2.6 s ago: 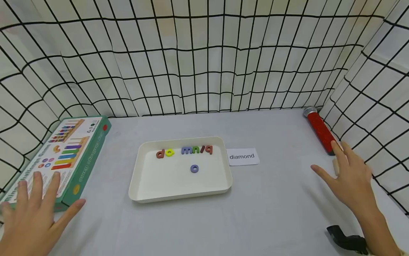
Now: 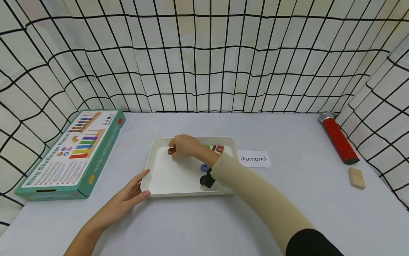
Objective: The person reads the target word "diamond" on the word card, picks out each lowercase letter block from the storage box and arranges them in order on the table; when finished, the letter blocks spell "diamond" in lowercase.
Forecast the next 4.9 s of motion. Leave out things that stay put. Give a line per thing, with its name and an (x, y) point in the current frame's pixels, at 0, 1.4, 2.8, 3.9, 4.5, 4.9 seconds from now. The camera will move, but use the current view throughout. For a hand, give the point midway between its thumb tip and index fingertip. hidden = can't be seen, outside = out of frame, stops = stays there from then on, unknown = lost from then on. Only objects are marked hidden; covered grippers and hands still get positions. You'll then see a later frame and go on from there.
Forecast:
red letter d block: (171, 150) (178, 158) (251, 178) stops
right hand: (164, 154) (171, 160) (243, 181) (237, 163) (211, 150) (205, 152)

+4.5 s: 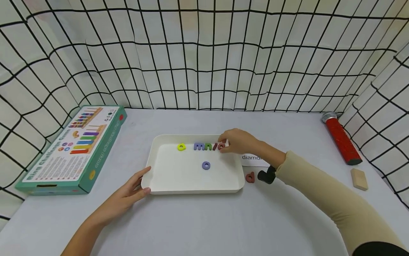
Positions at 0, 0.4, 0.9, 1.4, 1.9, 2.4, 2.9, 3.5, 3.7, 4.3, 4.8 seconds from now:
red letter i block: (215, 146) (214, 147) (213, 149) (215, 149) (246, 154) (263, 172) (259, 175) (257, 176) stops
right hand: (212, 148) (206, 150) (204, 152) (207, 151) (233, 158) (254, 173) (250, 177) (248, 176) (247, 177) (245, 176) (226, 148)

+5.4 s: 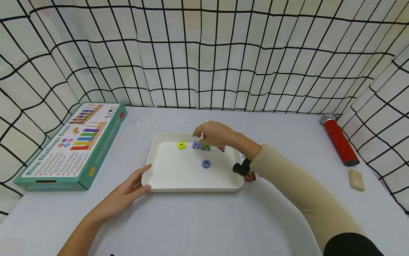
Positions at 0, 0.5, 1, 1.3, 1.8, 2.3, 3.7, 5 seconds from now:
yellow letter a block: (181, 146) (181, 146) (183, 149) (183, 151) (185, 153) (199, 164) (259, 177) (260, 178)
right hand: (189, 141) (176, 147) (176, 150) (176, 151) (178, 155) (193, 166) (251, 179) (202, 140)

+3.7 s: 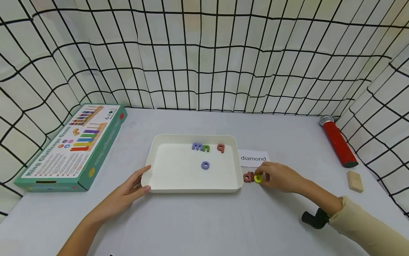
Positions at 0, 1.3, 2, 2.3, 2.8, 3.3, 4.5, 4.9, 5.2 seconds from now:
purple letter m block: (197, 146) (197, 146) (197, 146) (197, 147) (196, 150) (196, 151) (237, 160) (261, 165) (270, 172)
right hand: (250, 181) (201, 141) (191, 149) (191, 150) (189, 151) (189, 153) (230, 163) (253, 168) (262, 174)

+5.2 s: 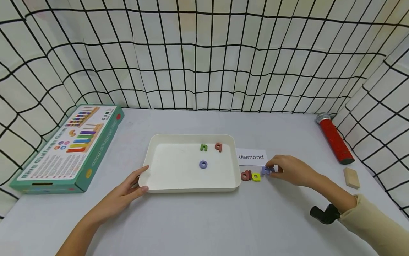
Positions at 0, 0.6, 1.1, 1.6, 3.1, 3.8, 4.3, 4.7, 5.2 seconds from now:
purple letter o block: (203, 164) (203, 164) (203, 164) (203, 164) (209, 165) (256, 167) (281, 173) (278, 175) (276, 176)
right hand: (260, 172) (257, 178) (253, 172) (219, 167) (200, 169) (245, 170) (270, 175) (268, 177) (265, 178)

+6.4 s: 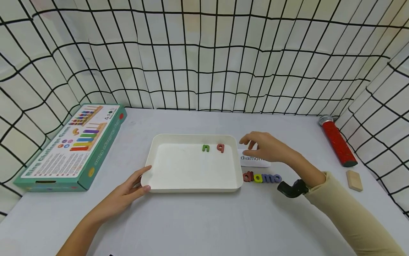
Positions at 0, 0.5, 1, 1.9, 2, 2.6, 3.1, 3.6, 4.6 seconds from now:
green letter n block: (206, 148) (206, 148) (205, 149) (213, 157) (213, 157) (232, 154) (274, 167) (288, 177) (286, 180)
right hand: (234, 149) (207, 151) (198, 152) (204, 161) (205, 161) (223, 159) (264, 171) (278, 179) (271, 170)

